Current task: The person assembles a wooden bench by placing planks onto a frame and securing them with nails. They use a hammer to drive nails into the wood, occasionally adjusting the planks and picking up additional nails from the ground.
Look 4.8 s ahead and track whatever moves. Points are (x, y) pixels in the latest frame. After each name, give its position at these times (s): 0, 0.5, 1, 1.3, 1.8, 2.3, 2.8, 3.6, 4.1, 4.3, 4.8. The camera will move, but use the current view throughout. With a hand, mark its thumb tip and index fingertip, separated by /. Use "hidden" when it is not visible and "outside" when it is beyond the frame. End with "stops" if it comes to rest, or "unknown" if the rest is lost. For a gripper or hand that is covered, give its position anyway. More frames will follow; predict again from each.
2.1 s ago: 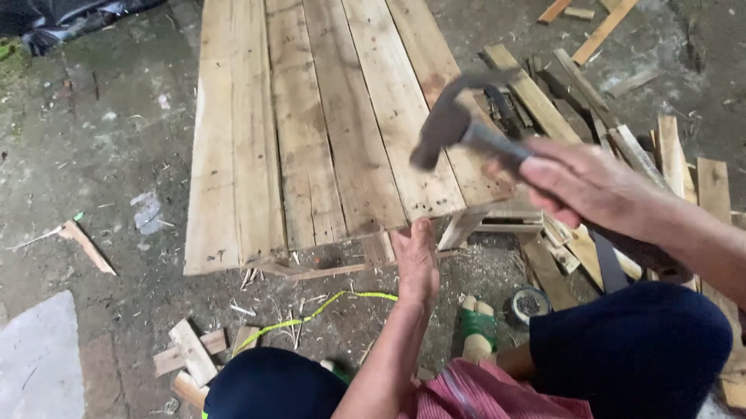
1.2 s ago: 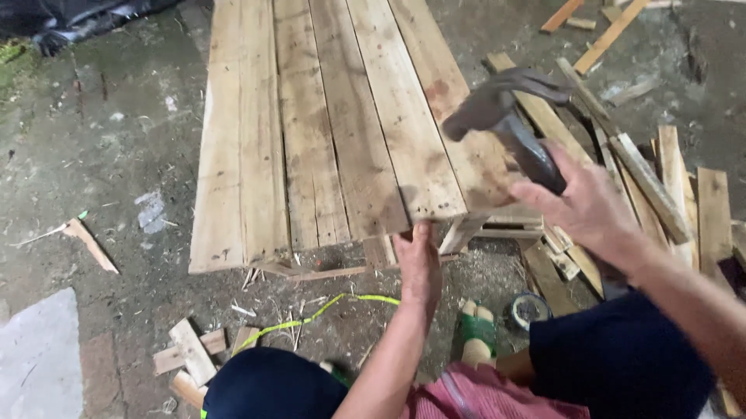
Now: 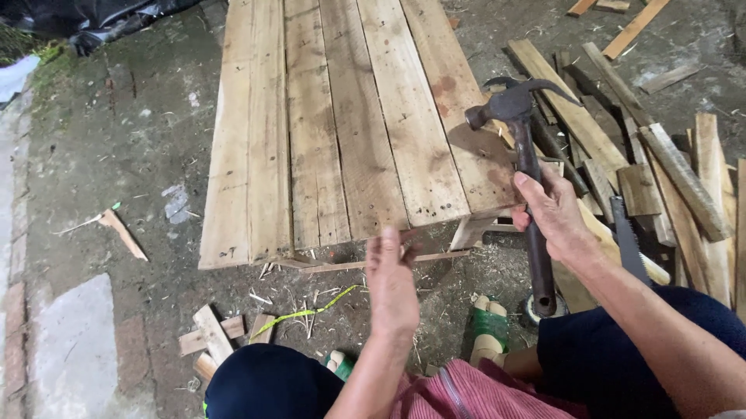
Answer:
claw hammer with dark handle: (530, 180) (530, 175) (530, 172) (528, 179) (529, 185) (530, 184) (530, 184) (522, 188) (537, 172) (544, 170) (558, 160)
left hand: (389, 231)/(400, 231) (386, 229)/(381, 222) (383, 231)/(383, 232) (324, 265)/(331, 260) (309, 253)/(321, 250) (303, 249)/(308, 252) (281, 251)/(300, 248) (189, 277)/(199, 232) (187, 283)/(204, 235) (179, 288)/(202, 240) (188, 277)/(210, 236)
right hand: (517, 172)/(517, 178) (526, 169)/(524, 183) (523, 172)/(524, 183) (518, 175)/(526, 186) (518, 177)/(524, 188) (519, 177)/(530, 191) (518, 176)/(528, 190) (512, 171)/(523, 189) (528, 166)/(539, 180) (534, 160)/(542, 174) (547, 147)/(556, 164)

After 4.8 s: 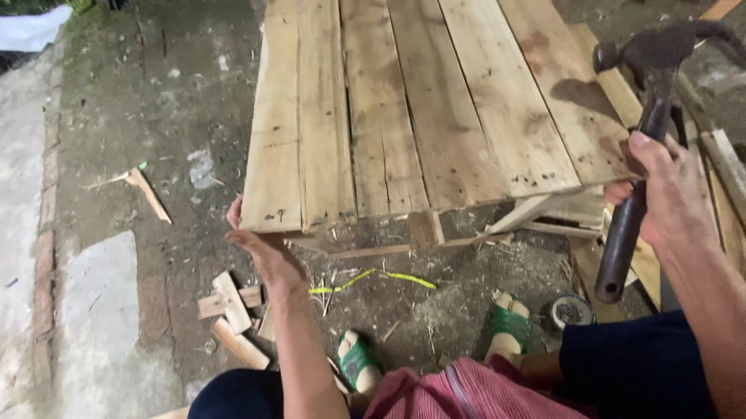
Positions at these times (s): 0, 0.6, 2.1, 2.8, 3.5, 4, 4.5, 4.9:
claw hammer with dark handle: (645, 151) (610, 171) (702, 389) stops
right hand: (630, 136)/(639, 155) (590, 151)/(586, 152) (581, 322)/(592, 317) (539, 313)/(543, 300) (549, 318)/(547, 300) (556, 305)/(554, 306) (609, 179)/(606, 174) (336, 229)/(327, 224)

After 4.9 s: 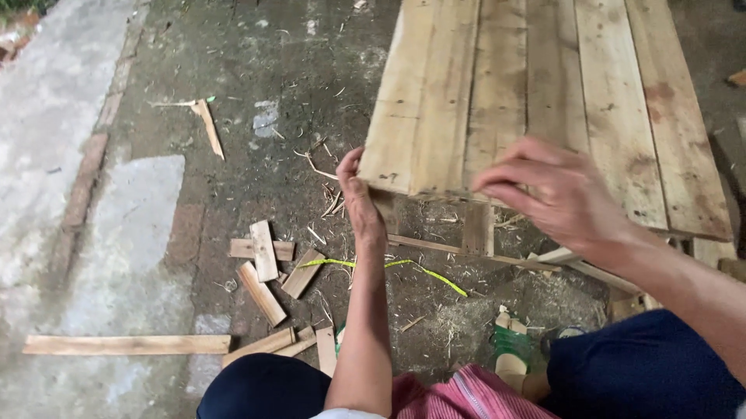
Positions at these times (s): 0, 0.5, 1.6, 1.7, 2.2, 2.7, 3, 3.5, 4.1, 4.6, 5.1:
claw hammer with dark handle: outside outside outside outside outside outside outside outside outside outside (700, 184)
left hand: (349, 179)/(360, 150) (336, 177)/(353, 150) (366, 177)/(354, 152) (366, 176)/(353, 154) (369, 166)/(363, 160) (364, 162)/(359, 162) (365, 159)/(362, 161) (373, 162)/(362, 166) (378, 161)/(372, 161) (386, 159)/(374, 161) (377, 161)/(372, 160)
right hand: (484, 192)/(475, 185) (359, 155)/(359, 149) (360, 151)/(359, 152) (362, 151)/(362, 150) (361, 155)/(352, 146) (361, 155)/(352, 149) (381, 146)/(366, 133) outside outside (717, 410)/outside (668, 214)/(673, 180)

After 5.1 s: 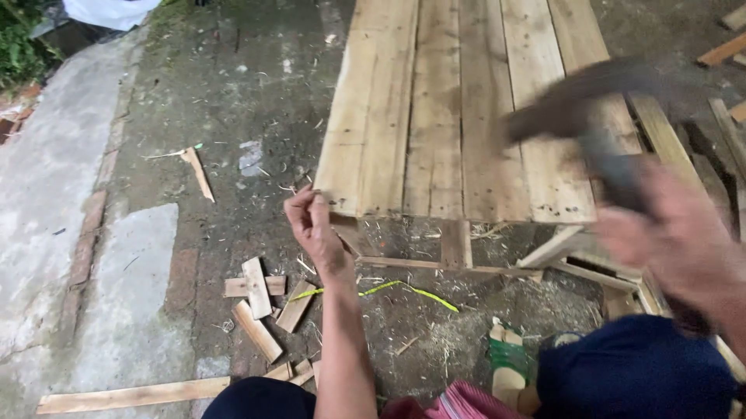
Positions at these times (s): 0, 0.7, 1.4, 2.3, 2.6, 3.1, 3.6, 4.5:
claw hammer with dark handle: (624, 186) (353, 201) (341, 198) (348, 200) (342, 202) (336, 210) (340, 185) (331, 169)
left hand: (320, 198)/(315, 198) (322, 194)/(316, 193) (318, 199)/(313, 193) (316, 215)/(313, 193) stops
right hand: (602, 217)/(605, 183) (365, 204)/(364, 185) (357, 207)/(356, 177) (368, 219)/(360, 178) (360, 217)/(352, 177) (360, 226)/(341, 176) (365, 196)/(374, 173) (359, 180)/(364, 156)

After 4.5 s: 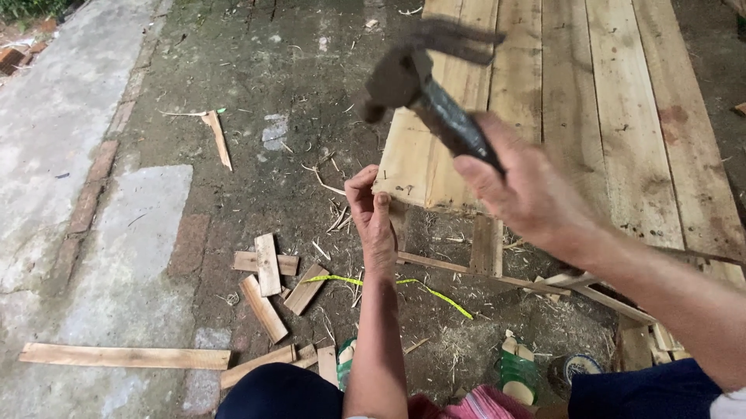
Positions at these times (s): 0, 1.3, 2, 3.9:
claw hammer with dark handle: (472, 145) (452, 176) (472, 165) hidden
left hand: (382, 192)/(374, 175) (387, 193)/(372, 172) (382, 190)/(373, 171) (440, 248)/(413, 200)
right hand: (458, 167)/(455, 142) (449, 186)/(444, 172) (456, 172)/(453, 159) outside

